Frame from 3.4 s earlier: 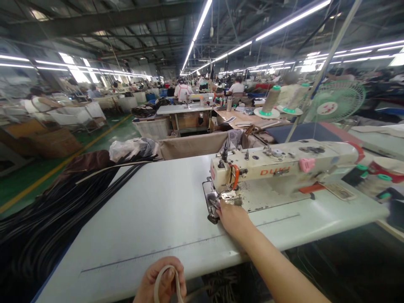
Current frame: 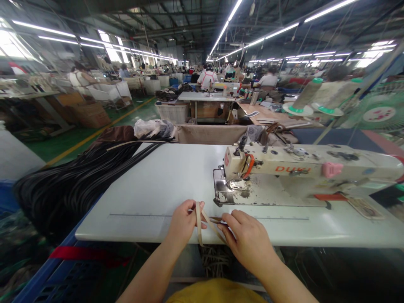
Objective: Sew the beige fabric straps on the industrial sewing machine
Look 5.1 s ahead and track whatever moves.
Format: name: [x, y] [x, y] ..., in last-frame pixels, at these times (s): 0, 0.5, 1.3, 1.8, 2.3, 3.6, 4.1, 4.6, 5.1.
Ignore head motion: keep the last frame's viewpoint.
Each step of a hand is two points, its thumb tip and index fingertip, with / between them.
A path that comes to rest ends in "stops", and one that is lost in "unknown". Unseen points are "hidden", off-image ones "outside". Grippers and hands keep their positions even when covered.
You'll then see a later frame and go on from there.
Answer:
beige fabric strap: [199, 208] [200, 209] [199, 205] [186, 201] [184, 205] [187, 205] [187, 205] [190, 206] [194, 215]
pink thread snips: [219, 221] [218, 226] [220, 231] [231, 255] [213, 222] [215, 225] [218, 226] [219, 225] [273, 189]
left hand: [207, 200]/[202, 212] [211, 204]/[203, 216] [204, 202]/[207, 210] [191, 199]/[194, 206] [189, 204]/[191, 215] [194, 204]/[196, 215] [193, 203]/[195, 215] [196, 204]/[199, 217] [200, 215]/[200, 218]
right hand: [223, 223]/[222, 224] [221, 227]/[222, 229] [213, 234]/[218, 233] [215, 256]/[223, 258] [213, 225]/[215, 225] [217, 227]/[218, 229] [217, 227]/[221, 232] [219, 223]/[220, 230] [272, 195]/[269, 192]

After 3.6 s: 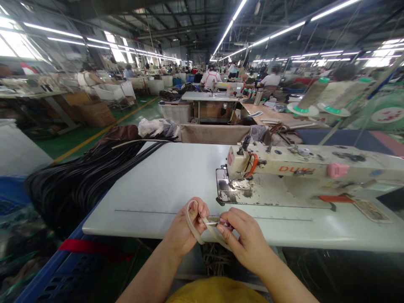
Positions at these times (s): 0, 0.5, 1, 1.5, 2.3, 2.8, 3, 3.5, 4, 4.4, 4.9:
beige fabric strap: [191, 202] [191, 202] [194, 204] [200, 212] [226, 206] [239, 242] [226, 217] [219, 187] [231, 191] [226, 185] [227, 186]
pink thread snips: [218, 222] [222, 224] [222, 223] [277, 189] [295, 183] stops
left hand: [198, 201]/[200, 212] [197, 201]/[199, 213] [200, 202]/[202, 215] [204, 213]/[203, 215] [233, 205]/[230, 214] [239, 236]/[246, 212] [219, 211]/[215, 190] [216, 183]/[214, 189] [223, 183]/[220, 172] [221, 176]/[219, 166] [224, 178]/[228, 175]
right hand: [220, 224]/[221, 227] [220, 224]/[224, 230] [222, 221]/[223, 227] [275, 195]/[272, 191] [240, 261]/[234, 243] [248, 261]/[246, 249] [236, 253]/[232, 245] [240, 233]/[233, 219] [240, 227]/[234, 214] [234, 212]/[230, 198] [231, 208]/[230, 195]

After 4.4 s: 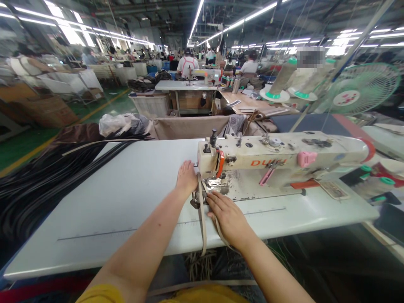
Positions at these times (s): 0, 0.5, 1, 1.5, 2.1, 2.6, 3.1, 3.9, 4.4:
beige fabric strap: [200, 183] [202, 184] [201, 184] [202, 183] [193, 173] [197, 179] [198, 181] [198, 186] [198, 187]
pink thread snips: [267, 176] [267, 176] [267, 176] [267, 176] [267, 176] [267, 176] [267, 176] [266, 177] [241, 209]
left hand: [198, 173]/[195, 162] [200, 175]/[205, 171] [200, 173]/[204, 171] [200, 172]/[204, 170] [193, 165]/[192, 163] [199, 202]/[193, 169] [200, 220]/[196, 180] [199, 224]/[199, 208] [189, 233]/[190, 241]
right hand: [208, 213]/[205, 198] [206, 209]/[205, 195] [206, 208]/[205, 194] [207, 217]/[206, 201] [207, 218]/[206, 200] [207, 218]/[206, 202] [208, 221]/[206, 205] [266, 180]/[263, 180] [242, 208]/[239, 211]

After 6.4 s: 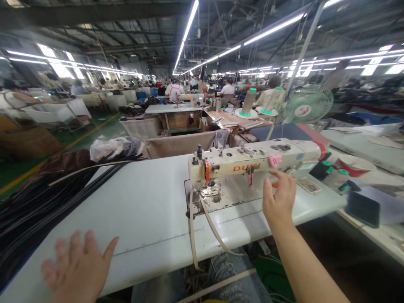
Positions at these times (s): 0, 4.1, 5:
beige fabric strap: [192, 197] [192, 189] [192, 191]
beige fabric strap: [218, 286] hidden [208, 289]

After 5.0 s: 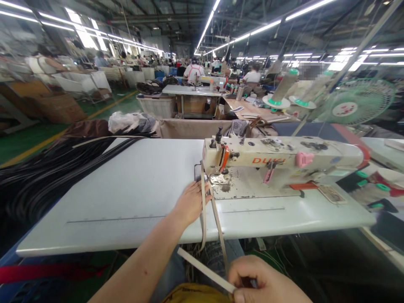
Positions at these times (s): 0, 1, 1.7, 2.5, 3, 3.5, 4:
beige fabric strap: [208, 272] [218, 220] [220, 216] [219, 210] [216, 208] [216, 208] [217, 219]
right hand: [233, 296]/[235, 297] [226, 218]/[223, 209] [225, 217]/[221, 204] [222, 213]/[217, 202] [217, 209]/[213, 198] [218, 211]/[214, 201] [228, 248]/[226, 253]

